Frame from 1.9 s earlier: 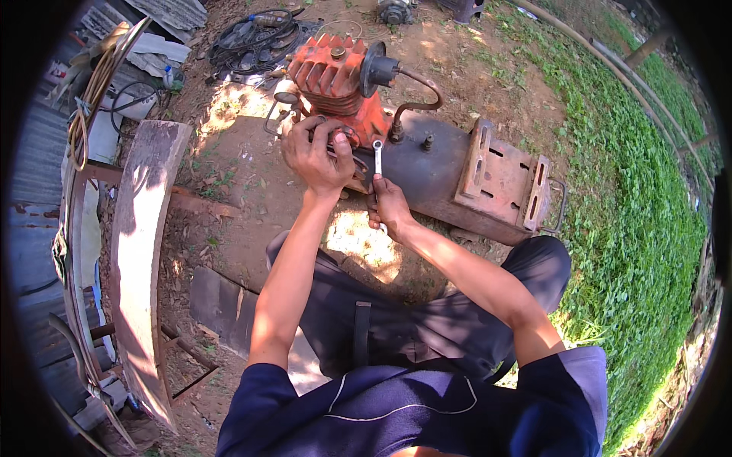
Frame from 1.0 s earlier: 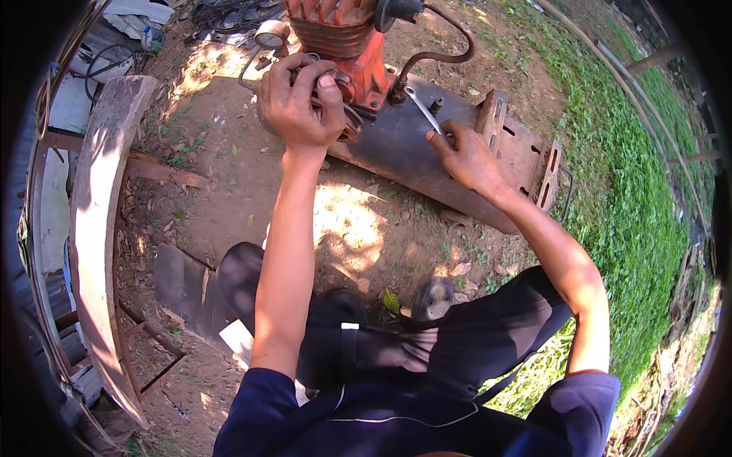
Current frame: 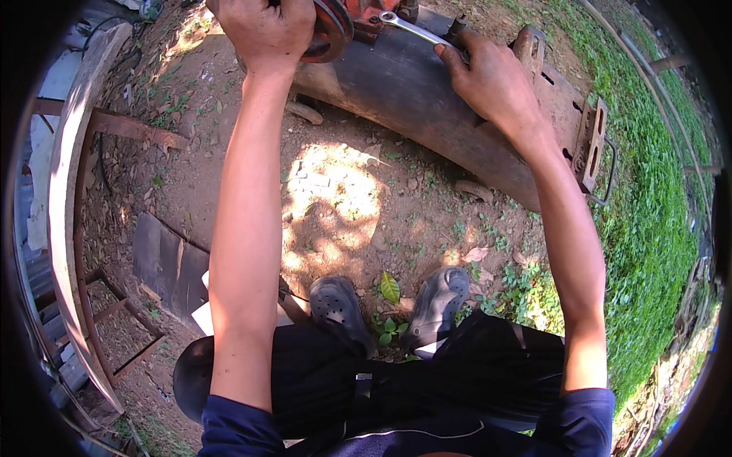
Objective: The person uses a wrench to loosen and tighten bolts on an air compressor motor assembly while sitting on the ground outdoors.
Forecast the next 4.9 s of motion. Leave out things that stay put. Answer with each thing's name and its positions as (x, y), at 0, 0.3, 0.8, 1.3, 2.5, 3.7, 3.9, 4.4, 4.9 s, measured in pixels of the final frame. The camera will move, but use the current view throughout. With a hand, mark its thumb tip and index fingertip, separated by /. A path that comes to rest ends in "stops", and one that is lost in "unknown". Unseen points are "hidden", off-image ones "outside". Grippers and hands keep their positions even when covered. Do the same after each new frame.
silver combination wrench: (436, 41) (421, 42) (423, 43) (428, 48) (406, 79) (339, 77) (339, 80) (374, 80) (371, 83)
right hand: (446, 48)/(460, 51) (429, 49)/(440, 56) (428, 49)/(442, 59) (435, 57)/(458, 74) (410, 90)/(412, 112) (325, 79)/(298, 92) (325, 80)/(295, 96) (363, 82)/(353, 115) (379, 83)/(351, 113)

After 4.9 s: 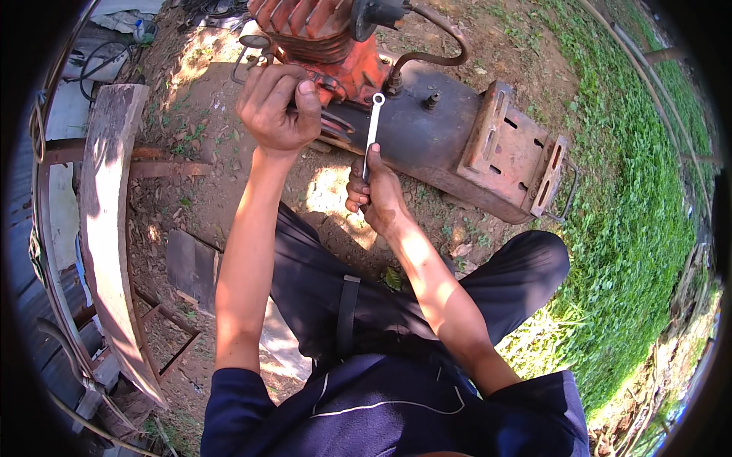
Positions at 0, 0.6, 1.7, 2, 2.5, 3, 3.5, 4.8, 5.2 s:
silver combination wrench: (369, 146) (369, 148) (354, 140) (374, 144) (379, 145) (373, 119) (374, 141) (413, 114) (394, 106)
left hand: (311, 76)/(303, 84) (310, 76)/(302, 83) (312, 74)/(305, 81) (310, 72)/(304, 80) (304, 76)/(302, 85) (306, 78)/(302, 85) (307, 76)/(299, 88) (281, 68)/(256, 81) (287, 61)/(264, 74)
right hand: (376, 145)/(357, 172) (373, 151)/(342, 164) (347, 142)/(330, 151) (374, 145)/(362, 165) (378, 145)/(380, 171) (378, 168)/(365, 136) (390, 224)/(385, 196) (435, 147)/(425, 141) (425, 122)/(408, 106)

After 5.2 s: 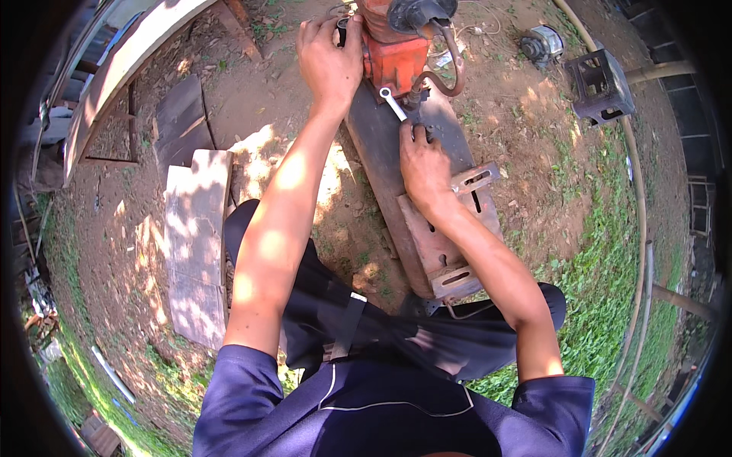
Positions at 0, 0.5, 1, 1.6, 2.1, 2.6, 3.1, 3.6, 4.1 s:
silver combination wrench: (403, 118) (398, 145) (356, 122) (349, 111) (362, 131) (392, 126) (456, 138) (446, 145) (444, 142)
left hand: (357, 19)/(339, 18) (355, 27)/(340, 18) (358, 28)/(344, 20) (328, 48)/(310, 21) (344, 121)/(345, 129) (345, 46)/(303, 21) (352, 48)/(331, 23) (385, 95)/(385, 86) (384, 90)/(376, 85)
right hand: (413, 149)/(412, 127) (390, 155)/(395, 148) (350, 116)/(355, 113) (352, 103)/(350, 103) (366, 118)/(350, 124) (389, 132)/(398, 135) (454, 145)/(464, 148) (444, 150)/(457, 154) (442, 146)/(455, 152)

